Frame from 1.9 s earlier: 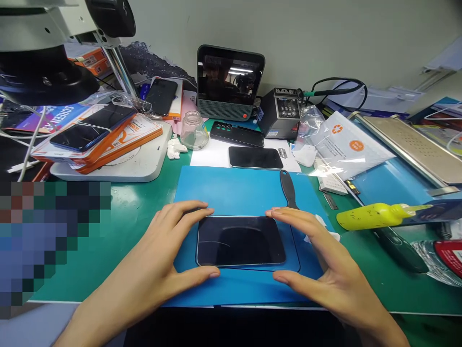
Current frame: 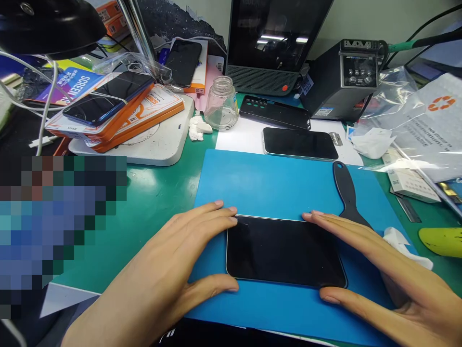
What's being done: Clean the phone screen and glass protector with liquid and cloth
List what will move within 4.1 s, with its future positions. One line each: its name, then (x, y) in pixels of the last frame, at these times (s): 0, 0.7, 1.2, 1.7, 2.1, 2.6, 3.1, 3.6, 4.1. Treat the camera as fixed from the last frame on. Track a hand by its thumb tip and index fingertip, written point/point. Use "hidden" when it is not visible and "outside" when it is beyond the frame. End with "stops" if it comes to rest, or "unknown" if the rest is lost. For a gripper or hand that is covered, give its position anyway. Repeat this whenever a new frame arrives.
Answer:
left hand: (233, 275)/(235, 221) (222, 267)/(230, 238) (218, 269)/(231, 241) (224, 266)/(232, 241) (232, 273)/(233, 239) (232, 265)/(232, 239) (234, 274)/(234, 240) (244, 282)/(238, 242) (231, 278)/(236, 238)
right hand: (324, 280)/(319, 222) (322, 276)/(318, 221) (320, 275)/(316, 219) (321, 274)/(316, 219) (322, 276)/(317, 221) (325, 280)/(321, 223) (320, 274)/(316, 220) (320, 282)/(315, 220) (325, 298)/(317, 226)

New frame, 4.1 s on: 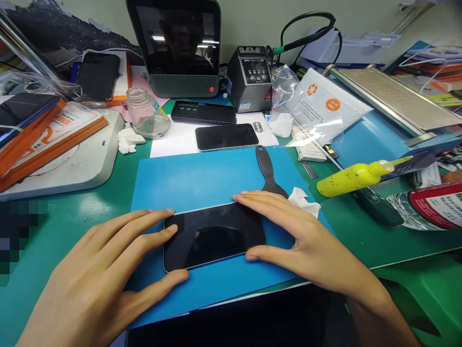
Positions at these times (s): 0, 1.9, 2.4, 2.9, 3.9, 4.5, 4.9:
right hand: (245, 254)/(237, 199) (246, 249)/(237, 196) (242, 249)/(234, 198) (244, 252)/(232, 198) (245, 255)/(236, 192) (220, 272)/(211, 225) (266, 247)/(258, 211)

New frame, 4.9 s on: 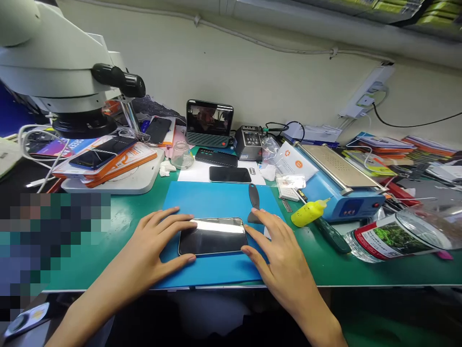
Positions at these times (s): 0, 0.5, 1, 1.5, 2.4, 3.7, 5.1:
left hand: (191, 251)/(196, 226) (191, 254)/(195, 227) (190, 253)/(195, 227) (190, 253)/(195, 227) (190, 252)/(196, 226) (191, 249)/(190, 216) (189, 250)/(189, 217)
right hand: (246, 245)/(244, 224) (227, 246)/(230, 227) (212, 251)/(218, 227) (220, 238)/(227, 217) (237, 234)/(235, 219) (214, 228)/(209, 216) (228, 233)/(224, 218)

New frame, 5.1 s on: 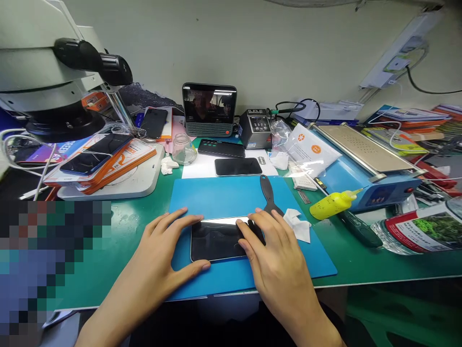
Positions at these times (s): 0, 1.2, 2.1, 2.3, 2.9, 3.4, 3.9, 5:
black-screen smartphone with silver rim: (225, 239) (225, 239) (225, 239) (225, 239) (211, 227) (218, 210) (239, 231) (233, 230)
clear glass screen protector: (225, 239) (225, 239) (225, 239) (225, 239) (211, 227) (218, 210) (239, 231) (233, 230)
white cleaning cloth: (297, 226) (246, 220) (209, 246) (252, 233) hidden hidden (299, 212) (299, 212)
black plastic scraper: (269, 198) (269, 198) (269, 198) (269, 198) (269, 198) (271, 192) (331, 210) (272, 253)
left hand: (201, 253)/(198, 217) (201, 253)/(199, 217) (199, 254)/(200, 218) (200, 254)/(200, 216) (185, 224)/(171, 183) (219, 171)/(219, 164) (262, 205)/(259, 207) (213, 259)/(207, 239)
right hand: (242, 234)/(236, 217) (248, 224)/(241, 224) (213, 257)/(204, 256) (256, 242)/(247, 239) (298, 203)/(294, 186) (282, 194)/(280, 198) (298, 198)/(299, 197) (259, 244)/(250, 240)

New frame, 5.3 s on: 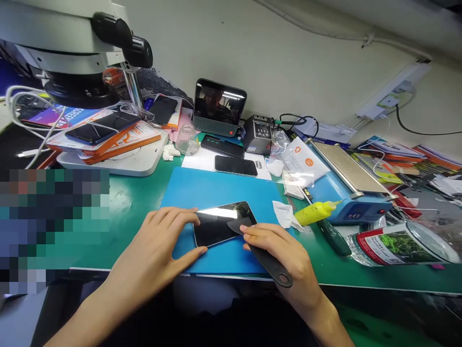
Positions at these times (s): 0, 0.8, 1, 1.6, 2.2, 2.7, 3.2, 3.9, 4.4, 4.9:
black-screen smartphone with silver rim: (224, 224) (224, 224) (224, 224) (224, 224) (224, 224) (224, 224) (224, 224) (214, 190) (221, 227) (222, 227)
clear glass screen protector: (224, 224) (224, 224) (224, 224) (224, 224) (224, 224) (224, 224) (224, 224) (214, 190) (221, 227) (222, 227)
black plastic scraper: (261, 253) (265, 228) (261, 221) (238, 242) (220, 233) (225, 235) (284, 202) (266, 202) stops
left hand: (202, 243)/(199, 225) (203, 242)/(198, 224) (201, 242)/(199, 224) (200, 241)/(195, 211) (199, 240)/(196, 207) (199, 239)/(196, 204) (199, 241)/(205, 208) (203, 165)/(220, 168) (250, 207)/(237, 215) (201, 242)/(211, 200)
right hand: (250, 243)/(242, 238) (256, 226)/(251, 224) (252, 218)/(247, 216) (229, 236)/(216, 233) (214, 234)/(200, 229) (220, 235)/(204, 232) (280, 201)/(286, 184) (271, 209)/(265, 196) (273, 211)/(265, 199) (266, 212)/(259, 198)

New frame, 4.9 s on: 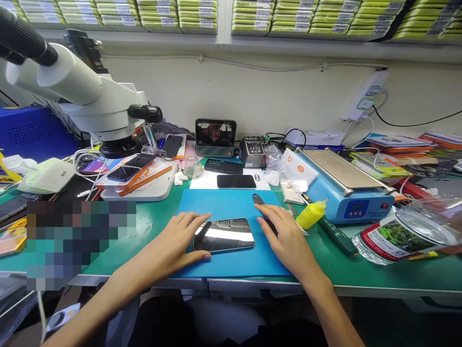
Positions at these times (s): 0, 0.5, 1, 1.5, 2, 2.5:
black-screen smartphone with silver rim: (224, 235) (214, 231) stops
clear glass screen protector: (224, 235) (214, 231) stops
left hand: (208, 250)/(213, 213) (192, 248)/(200, 212) (188, 247)/(197, 208) (188, 246)/(197, 208) (188, 243)/(198, 210) (193, 245)/(204, 222)
right hand: (261, 219)/(254, 207) (199, 243)/(193, 236) (200, 248)/(193, 239) (199, 248)/(193, 239) (201, 249)/(194, 237) (212, 233)/(202, 225)

